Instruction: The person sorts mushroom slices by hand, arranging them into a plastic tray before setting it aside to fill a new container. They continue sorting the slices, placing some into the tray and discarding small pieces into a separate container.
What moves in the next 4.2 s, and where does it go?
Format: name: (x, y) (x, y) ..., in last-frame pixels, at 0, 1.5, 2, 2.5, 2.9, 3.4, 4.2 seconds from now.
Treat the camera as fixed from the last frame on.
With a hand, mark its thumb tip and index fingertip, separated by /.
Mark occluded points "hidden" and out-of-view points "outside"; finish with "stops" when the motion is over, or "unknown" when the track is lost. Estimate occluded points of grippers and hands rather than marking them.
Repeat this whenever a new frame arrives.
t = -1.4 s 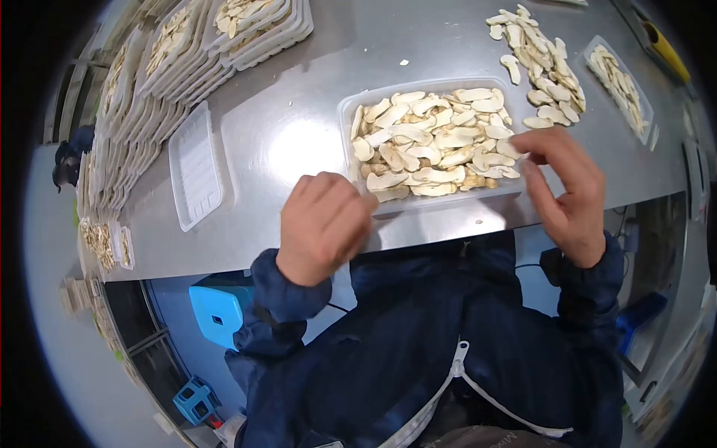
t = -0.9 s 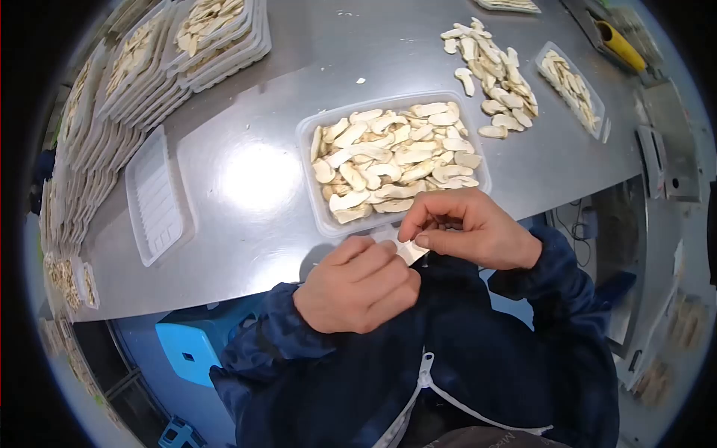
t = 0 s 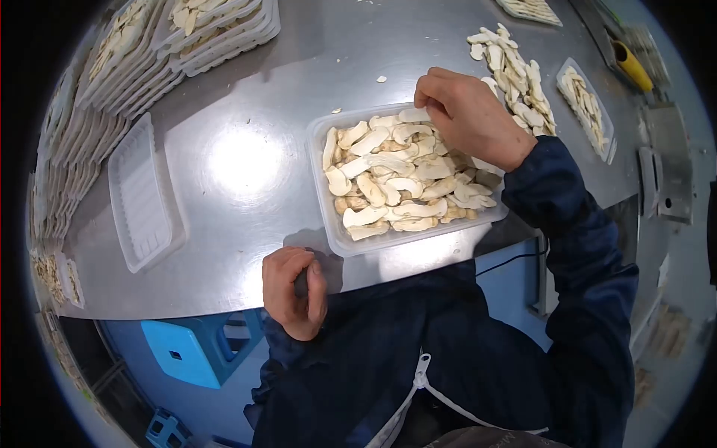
narrow mushroom slice: (329, 147) (329, 147) (329, 147) (329, 147) (330, 143) (282, 151) (290, 259)
left hand: (309, 263)/(309, 255) (314, 262)/(313, 256) (278, 255)/(277, 231) (318, 182)/(302, 176) (338, 154)/(326, 151) (275, 175)/(267, 178) (280, 274)/(276, 276)
right hand: (435, 102)/(427, 99) (423, 136)/(428, 131) (347, 123)/(353, 112) (427, 110)/(439, 104) (511, 146)/(515, 144) (449, 145)/(433, 130) (368, 142)/(356, 133)

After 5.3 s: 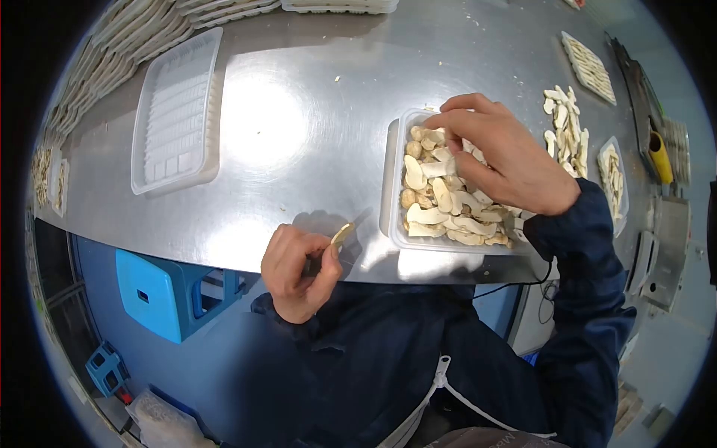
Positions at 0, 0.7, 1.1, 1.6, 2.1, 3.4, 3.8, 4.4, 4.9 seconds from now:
narrow mushroom slice: (341, 234) (343, 232) (343, 233) (367, 249) (456, 282) (449, 200) (433, 143) (414, 147) hidden
pale mushroom slice: hidden (464, 141) (425, 120) (420, 127) stops
long thin mushroom slice: hidden hidden hidden hidden hidden (503, 230) (508, 226) (514, 222) (515, 222)
left hand: (328, 247)/(326, 245) (330, 245)/(329, 245) (330, 245)/(327, 246) (352, 264)/(349, 264) (432, 287)/(442, 285) (454, 229)/(464, 209) (427, 165)/(426, 158) (412, 156)/(407, 152) (460, 177)/(465, 164)
right hand: (461, 151)/(440, 134) (477, 134)/(478, 128) (426, 109)/(431, 106) (476, 209)/(469, 191) (485, 287)/(491, 282) (547, 245)/(548, 242) (548, 226)/(555, 206) (547, 243)/(548, 233) (563, 249)/(565, 243)

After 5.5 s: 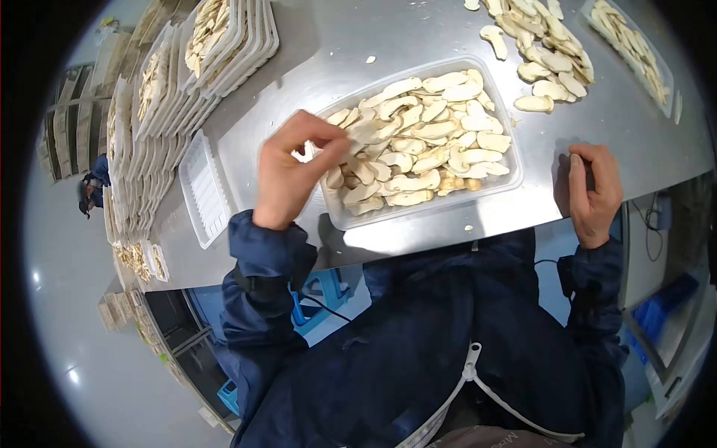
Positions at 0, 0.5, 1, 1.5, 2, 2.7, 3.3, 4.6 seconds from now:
long curved mushroom slice: (363, 131) (334, 135) hidden hidden hidden (335, 142) (335, 142) hidden
left hand: (341, 145)/(341, 138) (326, 145)/(321, 146) (332, 149)/(329, 136) (376, 151)/(365, 136) (369, 133)/(361, 128) (342, 104)/(336, 102) (336, 115)/(331, 108) (355, 121)/(346, 117)

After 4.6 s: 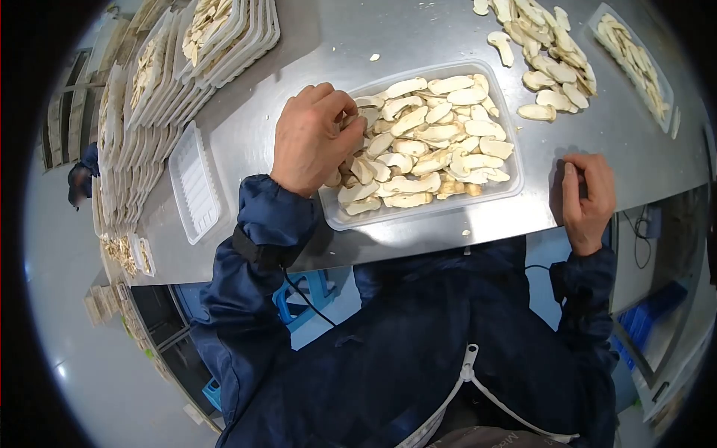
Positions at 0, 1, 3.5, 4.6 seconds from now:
left hand: (357, 120)/(347, 115) (332, 115)/(329, 113) (359, 124)/(359, 117) (351, 130)/(346, 129)

